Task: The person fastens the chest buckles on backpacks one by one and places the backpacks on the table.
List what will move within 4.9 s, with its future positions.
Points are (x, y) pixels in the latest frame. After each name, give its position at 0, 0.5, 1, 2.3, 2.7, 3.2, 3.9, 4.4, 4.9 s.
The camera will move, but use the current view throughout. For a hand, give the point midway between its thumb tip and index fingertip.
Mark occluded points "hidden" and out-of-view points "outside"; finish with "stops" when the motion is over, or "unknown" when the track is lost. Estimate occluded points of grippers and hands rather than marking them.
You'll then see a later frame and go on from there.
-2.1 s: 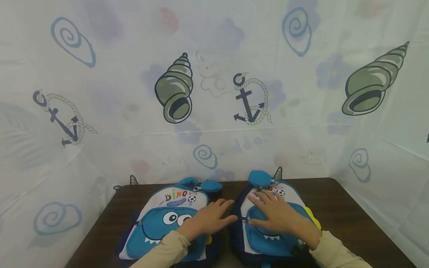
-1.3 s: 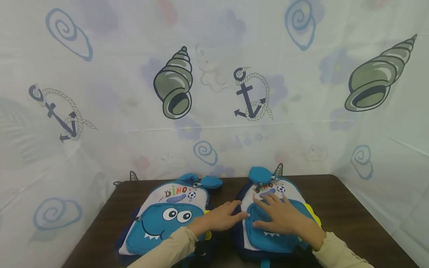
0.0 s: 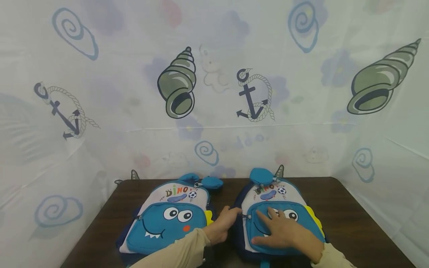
blue dinosaur backpack: (276, 220) (275, 219) (276, 219) (279, 212) (278, 212) (274, 211) (271, 211) (268, 208) (272, 208)
left hand: (229, 209) (230, 211) (232, 210) (237, 187) (241, 177) (244, 165) (261, 165) (271, 163) (281, 175)

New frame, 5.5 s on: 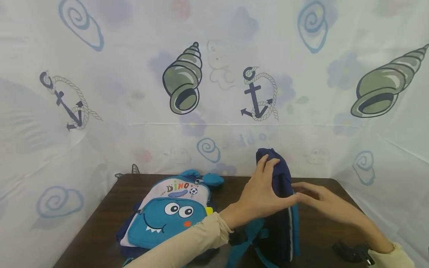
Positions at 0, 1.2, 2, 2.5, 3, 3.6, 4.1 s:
blue dinosaur backpack: (276, 208) (280, 209) (283, 208) (285, 209) (290, 209) (296, 208) (301, 209)
left hand: (283, 176) (271, 177) (248, 191) (264, 205) (269, 204) (273, 209) (278, 210)
right hand: (286, 187) (262, 177) (265, 178) (267, 179) (274, 178) (289, 185) (301, 188)

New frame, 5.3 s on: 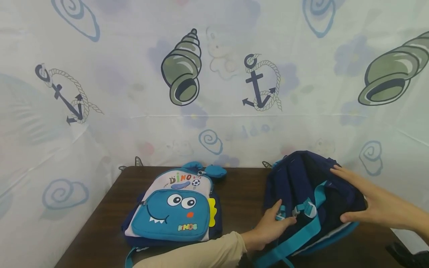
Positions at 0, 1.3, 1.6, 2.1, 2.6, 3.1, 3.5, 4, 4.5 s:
blue dinosaur backpack: (310, 203) (297, 205) (291, 207) (286, 211) (282, 212) stops
left hand: (284, 208) (272, 222) (268, 224) (265, 227) (262, 227) (261, 225) (260, 223) (259, 214) (258, 209)
right hand: (329, 191) (322, 206) (321, 212) (318, 221) (314, 225) (317, 229) (295, 217) (273, 224) (276, 224)

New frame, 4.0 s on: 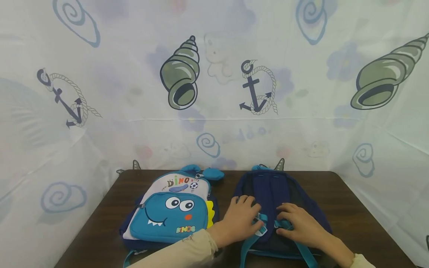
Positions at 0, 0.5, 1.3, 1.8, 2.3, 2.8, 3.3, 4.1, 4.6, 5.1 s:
left hand: (256, 215) (254, 210) (254, 215) (259, 210) (264, 211) (254, 206) (260, 209) (268, 210) stops
right hand: (270, 225) (272, 225) (281, 219) (283, 216) (286, 217) (295, 213) (288, 211) (284, 211) stops

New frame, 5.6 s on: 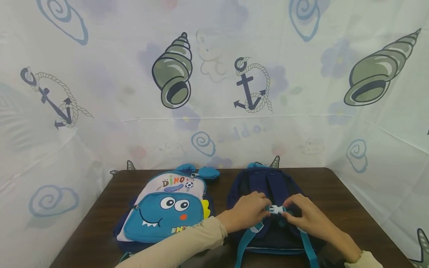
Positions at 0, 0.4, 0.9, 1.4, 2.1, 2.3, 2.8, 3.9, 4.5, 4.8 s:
left hand: (265, 211) (267, 207) (268, 211) (267, 212) (243, 211) (226, 205) (190, 203) (163, 204) (133, 205) (127, 209)
right hand: (277, 211) (277, 210) (274, 212) (273, 213) (264, 202) (252, 197) (215, 201) (169, 215) (146, 222) (147, 223)

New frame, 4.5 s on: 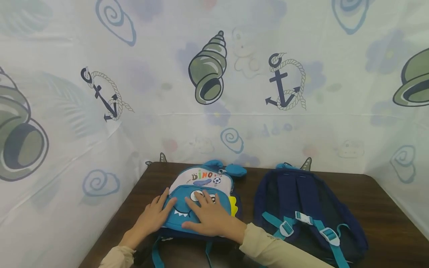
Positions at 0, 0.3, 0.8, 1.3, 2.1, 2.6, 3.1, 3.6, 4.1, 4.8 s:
blue dinosaur backpack: (198, 204) (200, 202) (204, 198) (201, 194) (200, 190) (201, 190) (202, 192) (214, 191) (216, 190) (206, 192)
left hand: (167, 193) (162, 197) (163, 191) (166, 173) (182, 156) (190, 152) (191, 153) (202, 149) (185, 151) (187, 188)
right hand: (180, 210) (180, 211) (184, 208) (185, 200) (191, 192) (193, 189) (201, 192) (202, 170) (200, 171) unknown

